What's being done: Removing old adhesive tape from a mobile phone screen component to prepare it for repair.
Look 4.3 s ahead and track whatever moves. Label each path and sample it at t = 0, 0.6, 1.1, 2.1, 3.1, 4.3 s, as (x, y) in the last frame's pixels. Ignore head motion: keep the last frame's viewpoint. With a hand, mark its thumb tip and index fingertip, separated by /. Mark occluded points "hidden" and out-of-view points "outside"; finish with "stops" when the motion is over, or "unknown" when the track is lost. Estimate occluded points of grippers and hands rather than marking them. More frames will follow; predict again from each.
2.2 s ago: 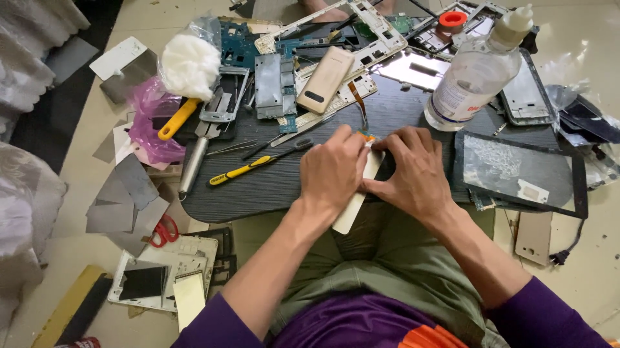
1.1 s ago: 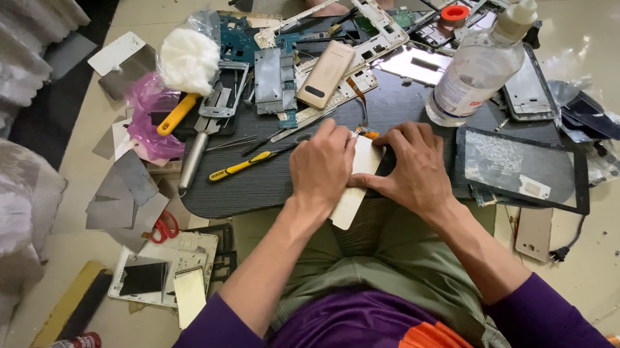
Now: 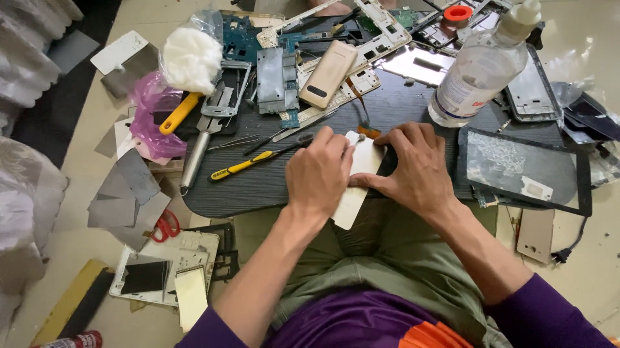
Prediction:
phone screen panel with flex cable: (354, 180) (352, 182) (352, 180) (408, 106) (401, 164) (395, 160)
metal tweezers with cotton wad: (355, 144) (343, 141) (334, 146) (310, 135) (331, 151) (372, 178)
left hand: (352, 150)/(345, 149) (343, 148)/(336, 148) (333, 151)/(328, 154) (312, 139)/(310, 138) (334, 152)/(329, 157) (369, 183)/(359, 186)
right hand: (350, 182)/(378, 145) (350, 184)/(379, 146) (356, 165)/(382, 137) (456, 119)/(456, 112) (427, 174)/(425, 181) (422, 170)/(420, 172)

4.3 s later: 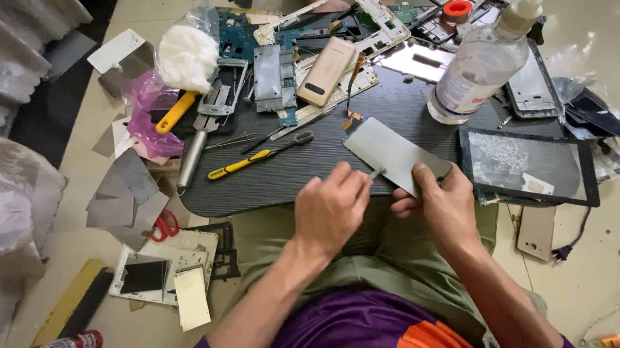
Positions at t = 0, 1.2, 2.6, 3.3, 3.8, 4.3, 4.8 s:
phone screen panel with flex cable: (395, 158) (396, 156) (397, 158) (399, 160) (399, 160) (391, 158) (379, 151)
metal tweezers with cotton wad: (372, 176) (366, 155) (395, 152) (363, 138) (377, 141) (353, 134) (336, 140)
left hand: (369, 181)/(359, 184) (359, 153)/(356, 164) (392, 151)/(382, 158) (358, 137)/(353, 141) (369, 141)/(364, 143) (349, 135)/(345, 140) (332, 145)/(329, 151)
right hand: (423, 167)/(420, 170) (423, 164)/(420, 171) (421, 166)/(419, 171) (422, 166)/(420, 173) (422, 167)/(421, 172) (417, 171)/(410, 169) (410, 165)/(414, 140)

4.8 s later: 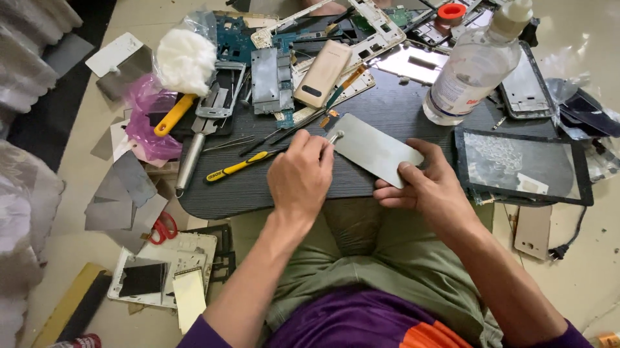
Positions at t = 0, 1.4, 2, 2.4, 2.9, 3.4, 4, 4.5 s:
phone screen panel with flex cable: (375, 151) (364, 150) (378, 133) (370, 142) stops
metal tweezers with cotton wad: (332, 140) (367, 182) (352, 165) (349, 162) (387, 175) (378, 162) (378, 163) (368, 156)
left hand: (328, 145)/(326, 151) (364, 189)/(358, 190) (353, 170)/(348, 173) (350, 168)/(347, 169) (387, 178)/(379, 181) (378, 166)/(372, 168) (383, 169)/(375, 167) (369, 155)/(367, 160)
right hand: (406, 164)/(409, 140) (404, 160)/(397, 142) (418, 147)/(417, 130) (411, 150)/(406, 137) (411, 150)/(407, 139) (400, 154)/(407, 138) (405, 151)/(409, 136) (407, 150)/(401, 134)

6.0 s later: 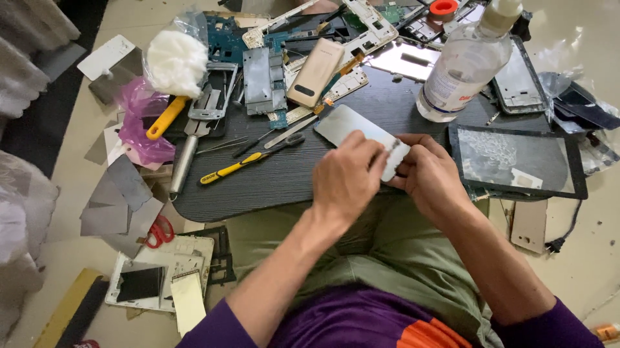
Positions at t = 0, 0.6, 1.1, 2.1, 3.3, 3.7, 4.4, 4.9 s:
metal tweezers with cotton wad: (387, 152) (388, 150) (392, 155) (371, 166) (373, 180) (383, 173) (337, 160) (325, 151)
left hand: (385, 152)/(381, 157) (388, 155)/(383, 156) (390, 157)/(384, 159) (377, 170)/(371, 169) (375, 186)/(369, 186) (383, 178)/(379, 179) (340, 164)/(336, 166) (327, 155)/(325, 160)
right hand: (411, 157)/(399, 138) (451, 121)/(399, 138) (452, 119)/(399, 136) (442, 122)/(396, 136) (425, 132)/(393, 130) (425, 131)/(393, 126) (413, 136)/(391, 130) (407, 138)/(391, 130)

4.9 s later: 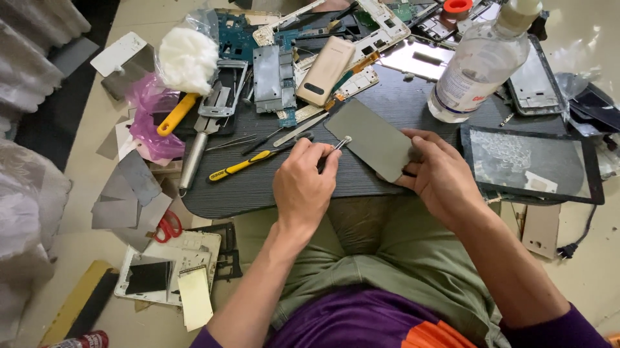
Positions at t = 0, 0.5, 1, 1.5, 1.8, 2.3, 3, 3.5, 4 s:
phone screen panel with flex cable: (372, 140) (372, 140) (372, 140) (380, 141) (418, 150) (426, 153) (426, 158) stops
metal tweezers with cotton wad: (334, 149) (334, 149) (334, 149) (336, 149) (339, 152) (338, 152) (330, 131) (355, 158) (356, 161)
flat silver blade: (300, 130) (300, 130) (300, 130) (300, 130) (320, 128) (327, 129) (319, 124) stops
left hand: (337, 153)/(334, 158) (338, 152)/(333, 158) (338, 153)/(332, 158) (340, 153)/(335, 157) (338, 156)/(333, 158) (338, 155)/(334, 158) (332, 135)/(329, 140) (356, 163)/(352, 164) (356, 165)/(352, 165)
right hand: (419, 137)/(402, 129) (412, 144)/(399, 129) (411, 148)/(400, 131) (421, 152)/(413, 135) (466, 149)/(452, 129) (434, 151)/(450, 132) (380, 164)/(390, 137) (372, 162)/(385, 134) (373, 162)/(385, 133)

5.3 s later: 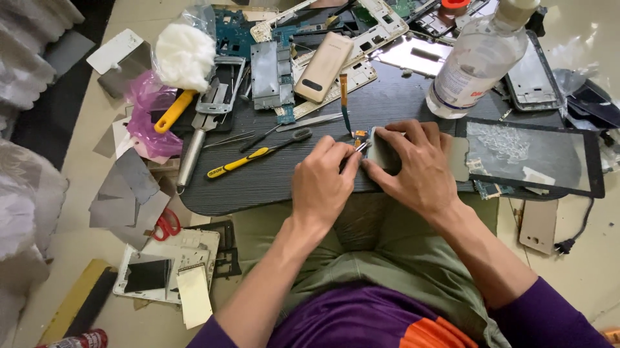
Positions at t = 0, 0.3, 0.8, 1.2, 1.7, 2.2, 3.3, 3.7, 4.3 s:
right hand: (366, 164)/(378, 132) (366, 161)/(378, 131) (366, 163)/(378, 132) (370, 166)/(378, 140) (373, 159)/(379, 152) (375, 158)/(380, 154) (365, 167)/(378, 142) stops

